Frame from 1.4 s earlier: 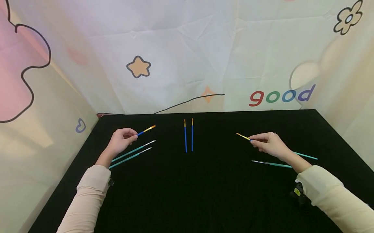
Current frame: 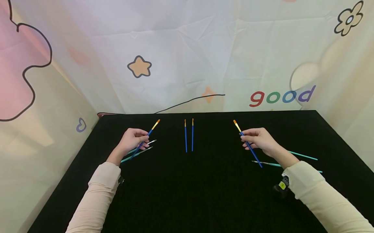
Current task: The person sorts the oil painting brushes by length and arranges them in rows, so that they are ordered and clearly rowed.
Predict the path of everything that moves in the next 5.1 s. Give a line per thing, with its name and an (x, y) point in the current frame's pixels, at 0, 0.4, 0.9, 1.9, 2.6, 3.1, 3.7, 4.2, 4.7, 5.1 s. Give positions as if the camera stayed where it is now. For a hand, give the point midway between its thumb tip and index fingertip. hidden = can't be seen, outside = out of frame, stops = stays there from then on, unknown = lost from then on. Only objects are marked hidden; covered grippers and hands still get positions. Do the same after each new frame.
short blue paintbrush: (146, 138) (150, 139) (156, 137) (164, 133) (170, 131) (174, 131) (177, 132) stops
short blue paintbrush: (248, 144) (243, 142) (242, 141) (241, 142) (241, 142) (241, 142) (242, 142) (242, 142) (239, 141) (234, 140)
left hand: (154, 135) (158, 134) (162, 132) (169, 128) (175, 126) (178, 127) (181, 128) stops
right hand: (240, 134) (236, 133) (234, 132) (234, 132) (234, 132) (234, 133) (235, 133) (236, 133) (233, 132) (228, 131)

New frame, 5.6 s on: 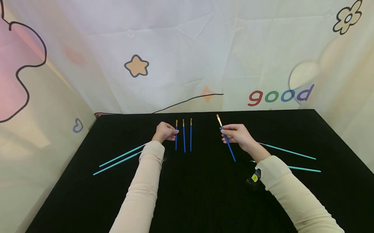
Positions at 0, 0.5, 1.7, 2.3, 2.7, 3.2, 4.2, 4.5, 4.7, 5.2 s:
short blue paintbrush: (226, 138) (226, 138) (215, 133) (210, 130) (207, 131) (205, 133) (202, 133) (202, 134) stops
right hand: (221, 129) (221, 129) (214, 124) (209, 123) (206, 123) (205, 125) (202, 127) (202, 127) (202, 127) (205, 126)

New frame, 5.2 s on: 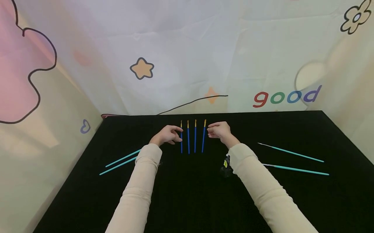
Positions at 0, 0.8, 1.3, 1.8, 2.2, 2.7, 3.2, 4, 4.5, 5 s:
left hand: (185, 134) (179, 134) (181, 136) (179, 136) (173, 138) (166, 142) (160, 145) (151, 150) (144, 151) (139, 152)
right hand: (209, 127) (217, 125) (222, 127) (228, 131) (235, 135) (244, 140) (252, 145) (266, 148) (269, 153) (271, 159)

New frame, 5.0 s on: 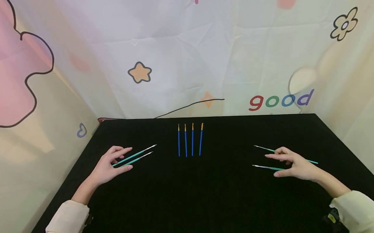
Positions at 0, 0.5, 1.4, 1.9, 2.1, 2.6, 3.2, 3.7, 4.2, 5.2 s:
long teal paintbrush: (282, 170) (282, 170) (282, 170) (282, 170) (282, 170) (282, 170) (292, 170) (290, 171) stops
left hand: (137, 155) (136, 156) (133, 159) (131, 161) (132, 162) (133, 164) (133, 164) (132, 165) (132, 165) (133, 159)

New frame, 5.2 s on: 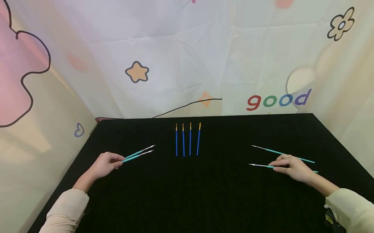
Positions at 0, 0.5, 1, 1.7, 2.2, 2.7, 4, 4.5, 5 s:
long teal paintbrush: (123, 161) (125, 158) (128, 158) (129, 159) (133, 159) (137, 158) (145, 161) (148, 162) (151, 166)
long teal paintbrush: (283, 168) (283, 167) (283, 166) (281, 164) (282, 161) (278, 159) (266, 160) (261, 164) (255, 164)
left hand: (130, 159) (132, 156) (135, 156) (137, 157) (141, 156) (145, 155) (153, 158) (156, 159) (159, 161)
right hand: (268, 164) (269, 162) (268, 160) (269, 156) (271, 152) (267, 151) (253, 151) (249, 151) (244, 150)

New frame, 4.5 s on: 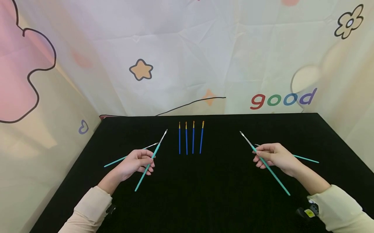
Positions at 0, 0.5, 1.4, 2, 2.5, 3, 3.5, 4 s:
long teal paintbrush: (151, 160) (154, 164) (158, 170) (161, 176) (165, 182) (167, 185) stops
long teal paintbrush: (265, 163) (259, 163) (252, 166) (253, 167) (253, 168) (249, 168) (245, 170) (239, 172)
left hand: (159, 157) (162, 158) (167, 162) (170, 168) (174, 172) (175, 173) (176, 171) (178, 167)
right hand: (252, 150) (247, 150) (242, 150) (243, 150) (243, 151) (240, 151) (234, 154) (229, 156)

